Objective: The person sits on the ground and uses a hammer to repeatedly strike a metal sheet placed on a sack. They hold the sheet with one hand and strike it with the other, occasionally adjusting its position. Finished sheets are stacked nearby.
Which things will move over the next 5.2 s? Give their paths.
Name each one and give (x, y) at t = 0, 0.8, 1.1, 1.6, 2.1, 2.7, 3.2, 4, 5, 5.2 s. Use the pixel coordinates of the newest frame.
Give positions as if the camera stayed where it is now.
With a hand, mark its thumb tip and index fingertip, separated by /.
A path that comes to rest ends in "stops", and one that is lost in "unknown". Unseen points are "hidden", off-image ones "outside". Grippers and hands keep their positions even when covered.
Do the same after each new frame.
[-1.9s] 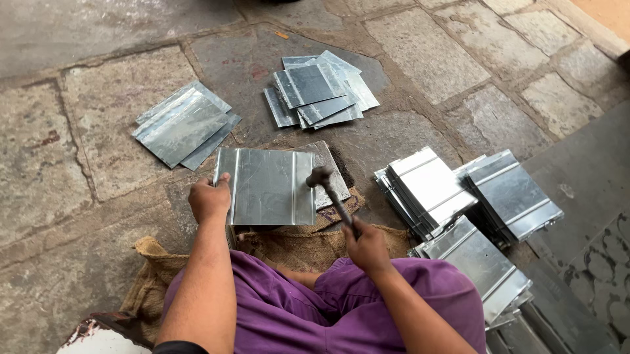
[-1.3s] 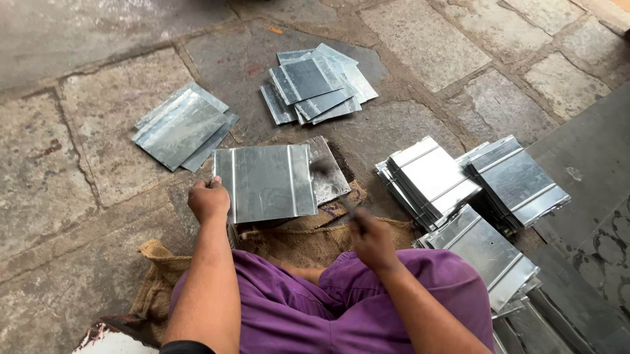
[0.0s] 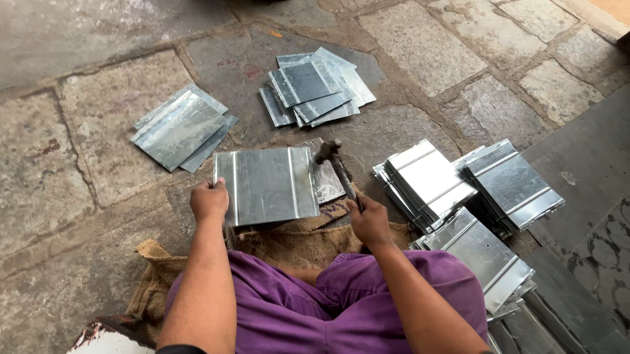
hammer: (339, 170) (390, 168) (367, 170) (409, 177) (363, 186) (351, 187) (358, 186) (359, 167) (347, 173) (369, 172)
ribbed metal sheet: (267, 185) (279, 164) (273, 174) (256, 173) (257, 173) (262, 175) stops
left hand: (221, 180)/(220, 191) (209, 189)/(207, 166) (244, 180)/(228, 187) (231, 175)/(203, 174) (231, 176)/(201, 174) (237, 174)/(204, 173) (234, 176)/(203, 175) (234, 175)/(201, 173) (237, 177)/(204, 174) (234, 179)/(207, 176)
right hand: (349, 203)/(351, 194) (382, 191)/(377, 193) (365, 200)/(363, 195) (388, 210)/(387, 201) (362, 216)/(362, 209) (355, 215)/(355, 212) (357, 212)/(359, 206) (364, 208)/(365, 196) (356, 210)/(357, 204) (364, 205)/(364, 197)

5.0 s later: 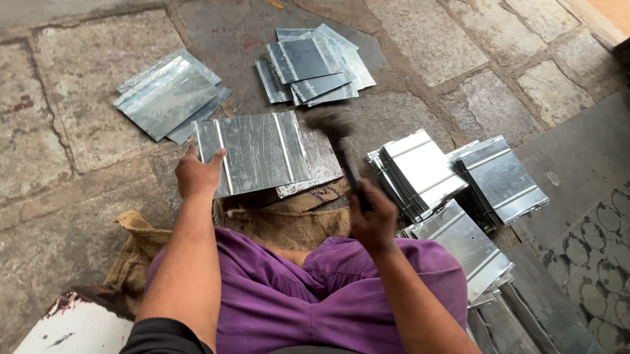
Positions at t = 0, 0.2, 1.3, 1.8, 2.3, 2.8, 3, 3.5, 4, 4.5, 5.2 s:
hammer: (344, 155) (367, 156) (369, 159) (387, 147) (393, 146) (381, 135) (344, 158) (356, 156) (365, 150) (360, 144) (331, 149)
right hand: (350, 194)/(351, 188) (359, 190)/(359, 182) (361, 189)/(362, 183) (367, 183)/(366, 181) (373, 186)/(381, 172) (368, 181)/(368, 183) (346, 186)/(349, 175) (351, 184)/(352, 180) (359, 180)/(361, 177) (354, 180)/(353, 179) (338, 180)/(341, 175)

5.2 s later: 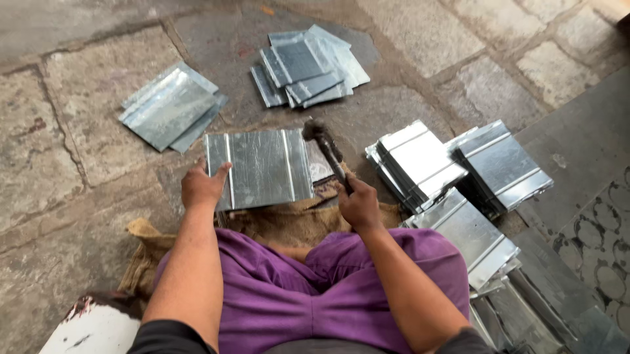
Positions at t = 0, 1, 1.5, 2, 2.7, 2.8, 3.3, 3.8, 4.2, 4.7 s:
hammer: (328, 152) (325, 149) (326, 147) (335, 150) (323, 158) (333, 139) (324, 158) (515, 114) (352, 117) (328, 160)
ribbed metal sheet: (259, 169) (261, 174) (261, 176) (258, 175) (271, 181) (269, 181) (272, 181) stops
left hand: (233, 165)/(200, 159) (230, 167)/(202, 163) (231, 169)/(203, 164) (240, 175)/(197, 156) (250, 173)/(217, 153) (250, 172)/(216, 150) (252, 172)/(218, 153) (251, 172)/(217, 154) (250, 170)/(215, 158) (248, 167)/(215, 163)
right hand: (338, 182)/(341, 176) (336, 181)/(339, 178) (334, 173)/(340, 164) (340, 182)/(341, 182) (333, 189)/(337, 182) (346, 181)/(345, 181) (331, 187)/(334, 185) (413, 172)/(407, 165) (360, 167)/(362, 160) (340, 192)/(341, 185)

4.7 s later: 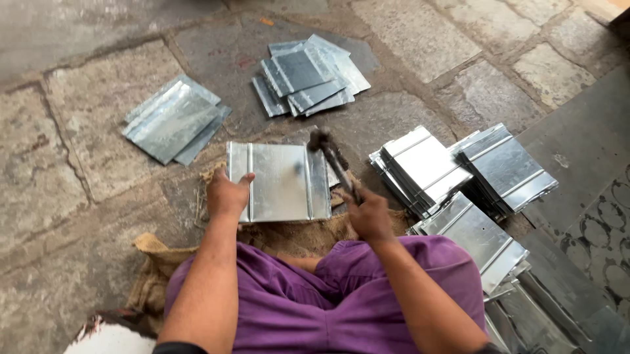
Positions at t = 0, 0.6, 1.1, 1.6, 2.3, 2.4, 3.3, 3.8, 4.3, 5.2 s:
hammer: (334, 164) (331, 170) (504, 155) (539, 90) (546, 93) (549, 157) (326, 175) (497, 174) (477, 91) (449, 194)
ribbed metal sheet: (279, 182) (280, 178) (281, 180) (280, 177) (278, 175) (278, 175) (275, 170) (276, 170) (272, 166) (273, 165)
left hand: (254, 173)/(220, 169) (248, 171)/(225, 171) (245, 172)/(229, 175) (242, 169)/(230, 174) (237, 166)/(228, 172) (237, 168)/(228, 174) (237, 167)/(221, 170) (236, 168)/(226, 171) (231, 165)/(224, 170) (229, 166)/(226, 171)
right hand: (347, 196)/(347, 189) (344, 199)/(347, 190) (412, 180)/(404, 181) (474, 162)/(466, 139) (448, 159)/(448, 143) (430, 176)/(432, 157) (346, 200)/(347, 195) (406, 193)/(405, 182) (425, 178)/(432, 160) (392, 210)/(389, 199)

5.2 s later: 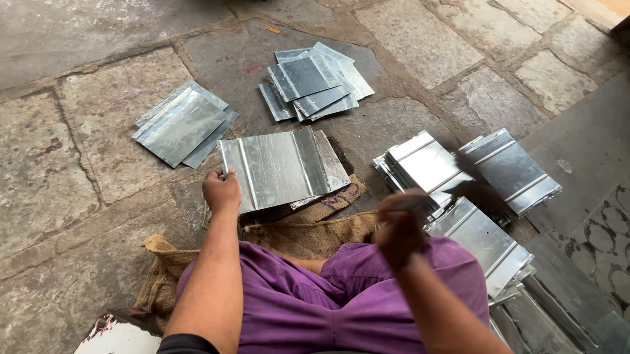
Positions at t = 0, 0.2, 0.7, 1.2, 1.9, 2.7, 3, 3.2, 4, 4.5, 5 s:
hammer: (448, 195) (331, 169) (397, 182) (542, 164) (537, 154) (399, 194) (343, 177) (361, 193) (328, 179) (327, 186) (335, 171)
right hand: (392, 211)/(389, 200) (349, 206)/(347, 205) (363, 212)/(365, 198) (451, 195)/(454, 174) (428, 210)/(432, 192) (376, 224)/(374, 220) (363, 221)/(364, 209) (362, 230)/(362, 219) (347, 213)/(347, 205) (349, 216)/(352, 203) (351, 209)/(353, 199)

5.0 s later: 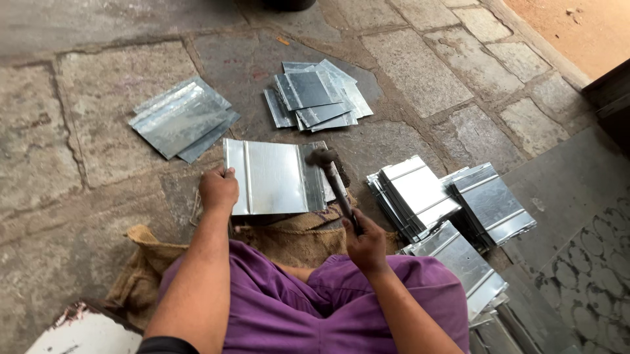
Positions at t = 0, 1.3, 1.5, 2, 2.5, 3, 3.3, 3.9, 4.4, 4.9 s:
hammer: (334, 181) (326, 159) (331, 154) (334, 166) (361, 165) (372, 165) (332, 184) (347, 185) (358, 196) (450, 239)
ribbed metal sheet: (275, 177) (275, 183) (275, 185) (274, 188) (275, 151) (297, 173) (294, 174) (275, 164) stops
left hand: (232, 167)/(233, 174) (234, 171)/(234, 171) (232, 172)/(233, 172) (232, 179)/(220, 177) (233, 169)/(235, 159) (212, 177)/(220, 155) (246, 170)/(233, 177) (237, 162)/(223, 171) (249, 164)/(217, 169) (253, 165)/(222, 170)
right hand: (345, 219)/(348, 210) (337, 189)/(339, 185) (338, 189)/(339, 186) (332, 193)/(332, 201) (364, 187)/(353, 185) (369, 182)/(362, 184) (335, 196)/(339, 199) (354, 194)/(346, 205) (344, 210)/(343, 210) (421, 219)/(406, 213)

